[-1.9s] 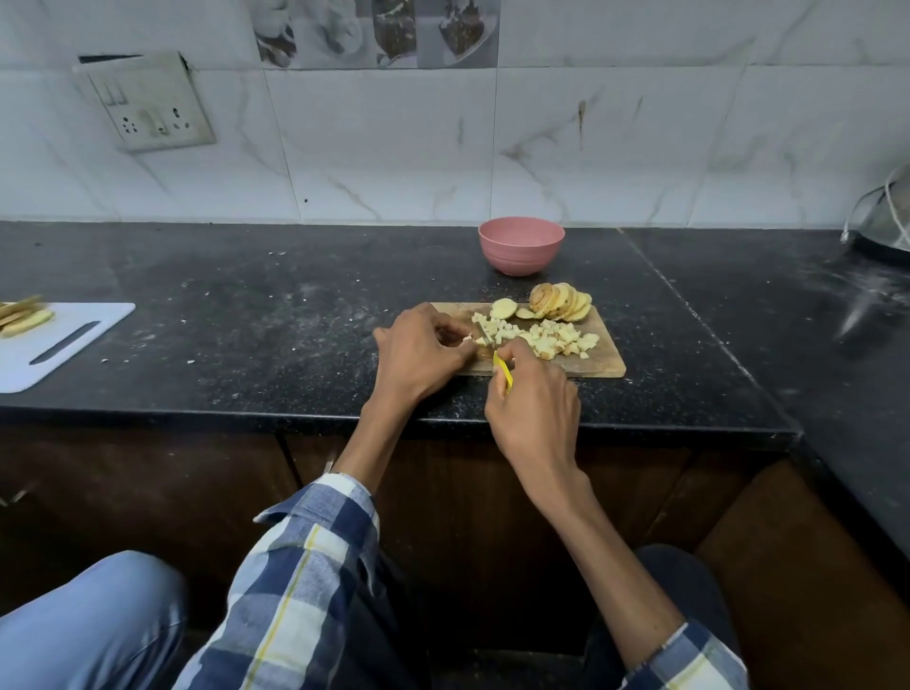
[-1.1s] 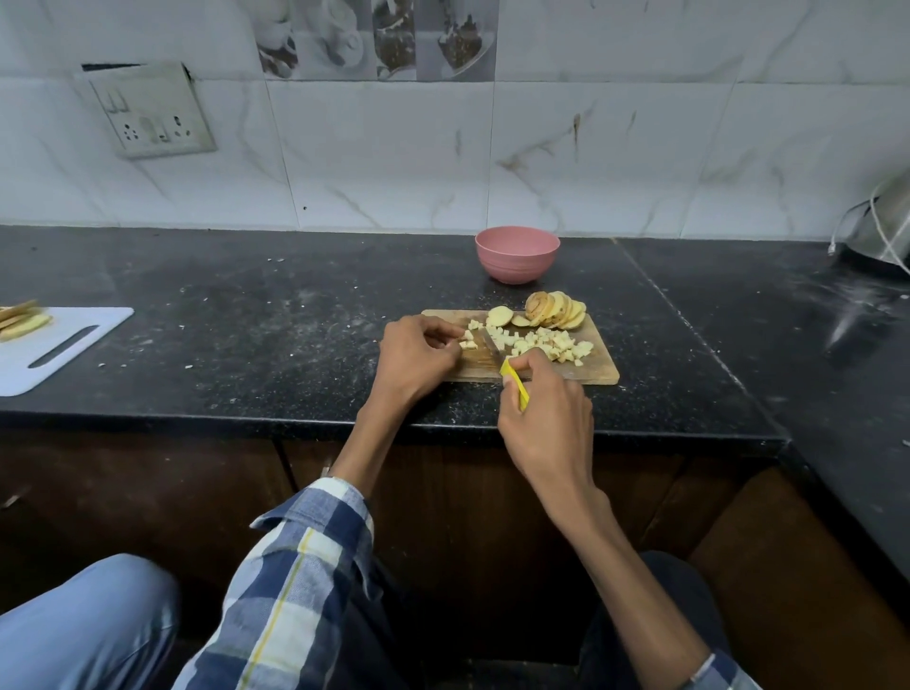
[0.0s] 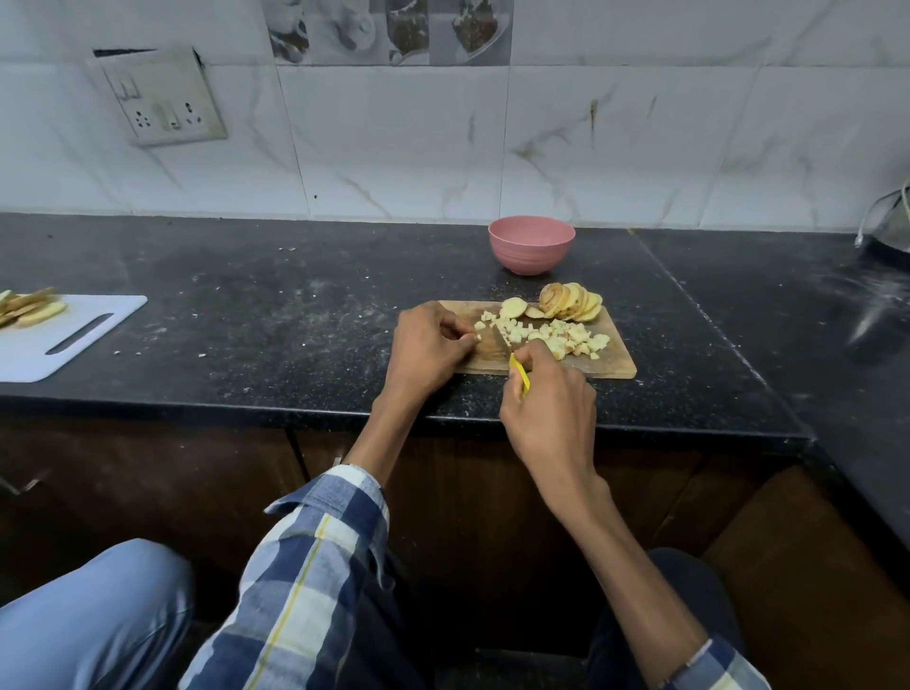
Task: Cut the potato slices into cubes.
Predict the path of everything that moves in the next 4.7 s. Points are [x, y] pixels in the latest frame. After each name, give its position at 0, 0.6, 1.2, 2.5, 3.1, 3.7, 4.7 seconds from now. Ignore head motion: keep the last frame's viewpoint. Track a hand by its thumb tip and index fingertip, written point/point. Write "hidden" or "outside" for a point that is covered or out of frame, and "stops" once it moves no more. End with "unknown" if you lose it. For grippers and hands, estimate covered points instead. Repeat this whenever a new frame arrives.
yellow-handled knife: [513, 361] [536, 337] [613, 313] [582, 278] stops
small potato slice: [535, 313] [535, 313] [535, 313] [535, 313] [535, 304] [535, 294] [507, 316]
pile of diced potato: [555, 337] [555, 337] [555, 337] [555, 337] [591, 334] [555, 331] [555, 331]
left hand: [475, 337]/[472, 335] [514, 338]/[535, 316] [532, 318]/[537, 313] [510, 287]/[506, 282] [522, 310]/[531, 289] [518, 293]/[530, 277] [513, 300]/[509, 291]
right hand: [515, 372]/[518, 355] [548, 339]/[560, 326] [652, 327]/[644, 313] [604, 301]/[603, 296] stops

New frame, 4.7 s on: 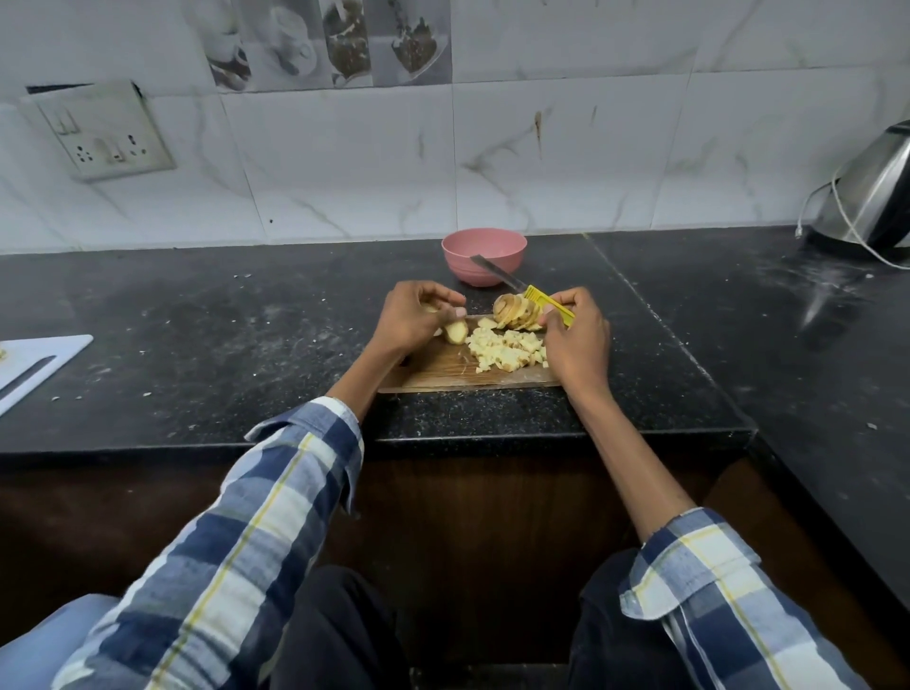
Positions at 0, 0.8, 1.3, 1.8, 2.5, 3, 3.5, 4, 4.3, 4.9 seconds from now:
yellow-handled knife: [528, 290] [520, 284] [472, 360] [467, 354] [468, 361] [453, 371] [474, 387] [448, 360] [463, 382] [437, 363]
small potato slice: [456, 331] [441, 363] [437, 359] [435, 361] [438, 360] [438, 361] [437, 361] stops
left hand: [464, 314]/[460, 306] [456, 351]/[446, 335] [445, 361]/[434, 347] [369, 334]/[395, 311] [445, 362]/[441, 349] [437, 363]/[439, 351] [438, 363]/[433, 350] [435, 365]/[432, 355] [435, 364]/[435, 354] [430, 365]/[430, 360]
right hand: [550, 311]/[549, 305] [540, 302]/[542, 300] [490, 359]/[480, 336] [478, 356]/[474, 333] [476, 359]/[471, 341] [462, 375]/[468, 373] [480, 387]/[480, 370] [459, 359]/[467, 358] [471, 379]/[475, 367] [448, 367]/[457, 366]

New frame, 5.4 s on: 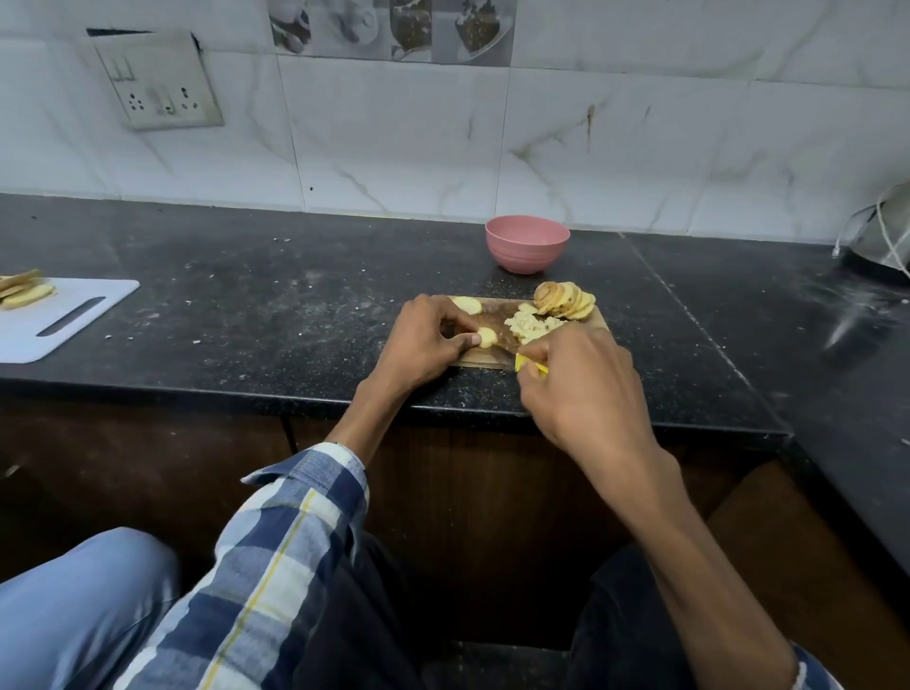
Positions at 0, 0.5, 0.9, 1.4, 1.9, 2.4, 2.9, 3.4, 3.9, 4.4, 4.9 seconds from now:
yellow-handled knife: [519, 360] [546, 343] [524, 345] [521, 344] [509, 356] [507, 342] [523, 347] [496, 339] [494, 334] [496, 354] [569, 285]
left hand: [478, 339]/[480, 329] [486, 339]/[481, 332] [479, 340]/[486, 321] [493, 337]/[485, 326] [491, 337]/[487, 330] [481, 338]/[483, 332] [479, 339]/[483, 330] [473, 340]/[477, 336] [467, 339]/[471, 333] [465, 338]/[466, 338] [497, 329]/[487, 323]
right hand: [532, 354]/[529, 339] [552, 345]/[555, 317] [529, 350]/[527, 332] [527, 345]/[525, 328] [516, 376]/[514, 367] [512, 344]/[521, 343] [530, 346]/[534, 336] [501, 345]/[512, 328] [501, 337]/[506, 330] [509, 357]/[514, 348] [573, 297]/[575, 274]

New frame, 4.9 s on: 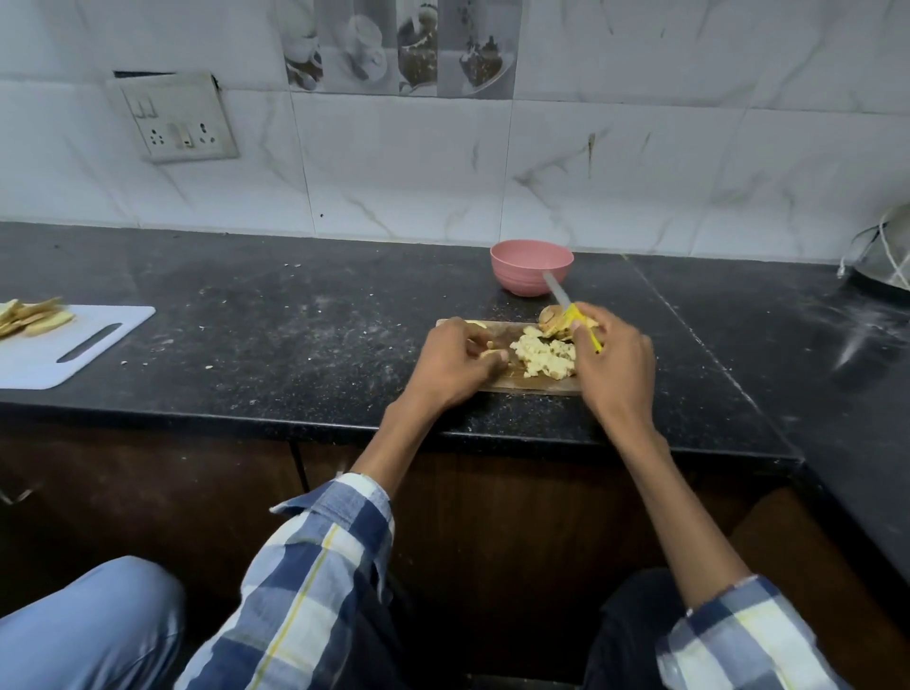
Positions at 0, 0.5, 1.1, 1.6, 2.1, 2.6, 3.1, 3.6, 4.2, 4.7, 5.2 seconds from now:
yellow-handled knife: [573, 310] [600, 317] [596, 317] [594, 313] [592, 312] [521, 355] [506, 351] [511, 347] [525, 370] [494, 346] [530, 365]
oval potato slice: [476, 324] [476, 324] [476, 324] [482, 330] [488, 347] stops
pile of diced potato: [545, 356] [593, 349] [604, 348] [537, 341] stops
left hand: [503, 353]/[493, 346] [520, 317]/[532, 333] [526, 303]/[546, 301] [487, 332]/[491, 326] [464, 339]/[484, 334] [491, 355]/[484, 339] [483, 354]/[480, 346] [483, 355]/[478, 344] [482, 354]/[477, 346] [475, 354]/[476, 349] [477, 354]/[489, 336]
right hand: [577, 321]/[579, 299] [611, 328]/[600, 328] [607, 324]/[601, 329] [603, 324]/[599, 323] [599, 322]/[597, 319] [532, 355]/[528, 340] [515, 350]/[517, 345] [524, 344]/[524, 347] [533, 367]/[537, 357] [504, 350]/[507, 344] [539, 362]/[538, 355]

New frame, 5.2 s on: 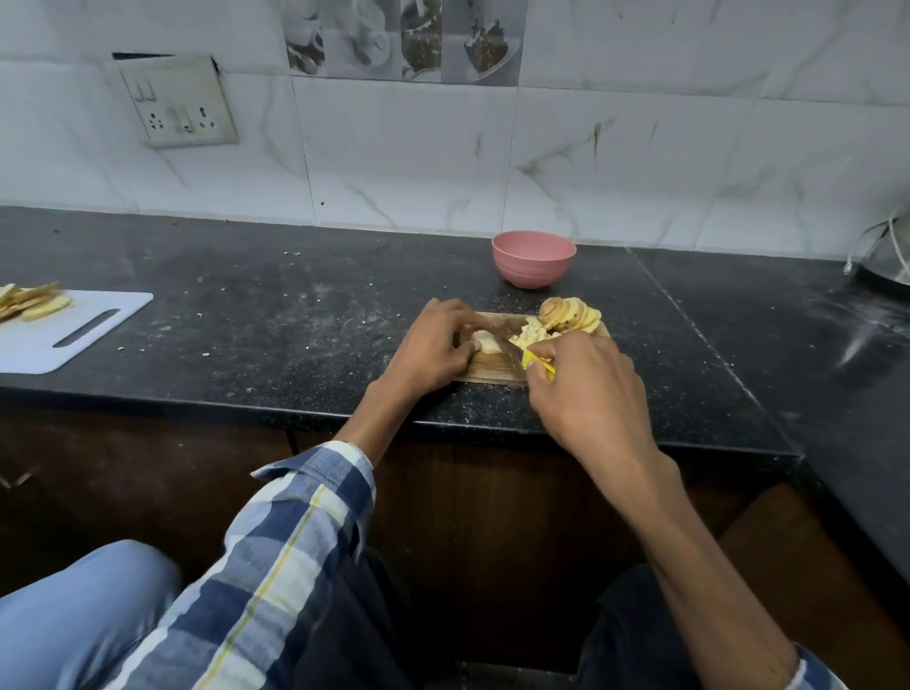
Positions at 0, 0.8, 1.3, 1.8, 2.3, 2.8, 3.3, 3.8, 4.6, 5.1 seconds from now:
yellow-handled knife: [529, 357] [533, 352] [513, 344] [531, 355] [517, 355] [521, 336] [519, 363] [496, 346] [603, 283] [624, 291]
pile of diced potato: [533, 334] [533, 334] [533, 334] [533, 334] [533, 334] [533, 334] [533, 334] [533, 334] [533, 334] [573, 343]
left hand: [477, 345]/[489, 327] [486, 344]/[485, 328] [480, 345]/[478, 341] [488, 343]/[486, 336] [484, 340]/[488, 339] [480, 342]/[480, 339] [480, 344]/[481, 342] [468, 346]/[478, 344] [475, 341]/[485, 335] [514, 282]/[515, 302]
right hand: [538, 354]/[538, 347] [541, 355]/[541, 336] [521, 347]/[527, 349] [539, 351]/[544, 348] [527, 356]/[531, 347] [532, 331]/[533, 328] [531, 364]/[538, 359] [505, 348]/[511, 342] [612, 292]/[598, 299] [633, 310]/[624, 319]

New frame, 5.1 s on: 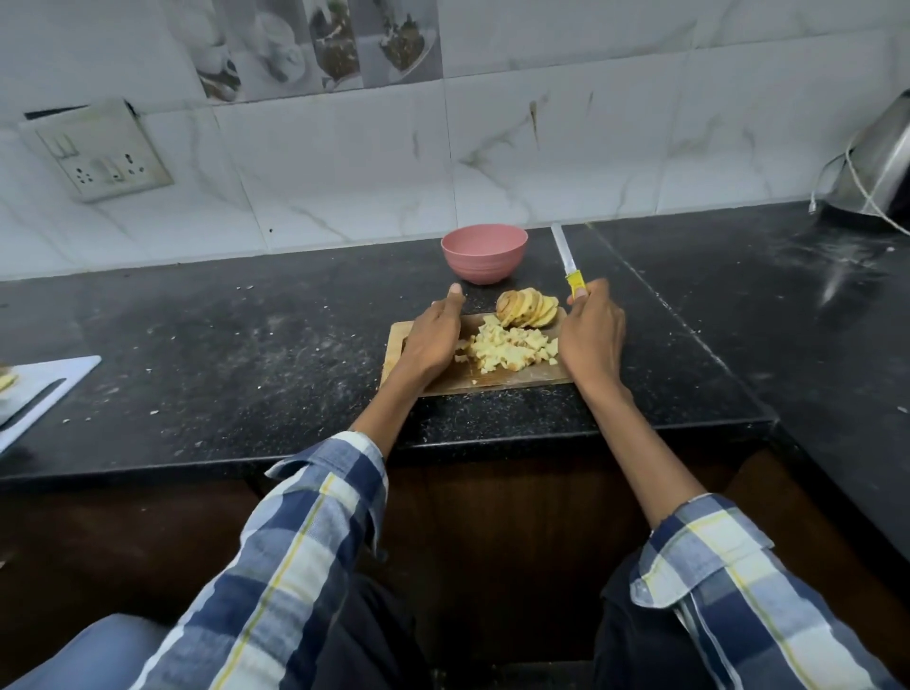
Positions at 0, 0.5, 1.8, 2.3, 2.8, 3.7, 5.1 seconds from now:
yellow-handled knife: [573, 275] [567, 282] [563, 287] [562, 288] [561, 288] [561, 285] [444, 353]
thin potato slice: hidden hidden hidden hidden hidden [455, 296] [431, 350]
left hand: [457, 284]/[468, 303] [482, 296]/[499, 295] [438, 275]/[469, 286] [481, 308]/[496, 307] [488, 313]/[480, 311] [442, 298]/[446, 276] [428, 361]/[426, 355]
right hand: [585, 293]/[578, 303] [582, 302]/[573, 308] [575, 304]/[568, 310] [575, 308]/[566, 315] [576, 305]/[568, 313] [578, 304]/[569, 313] [448, 349]/[447, 337]

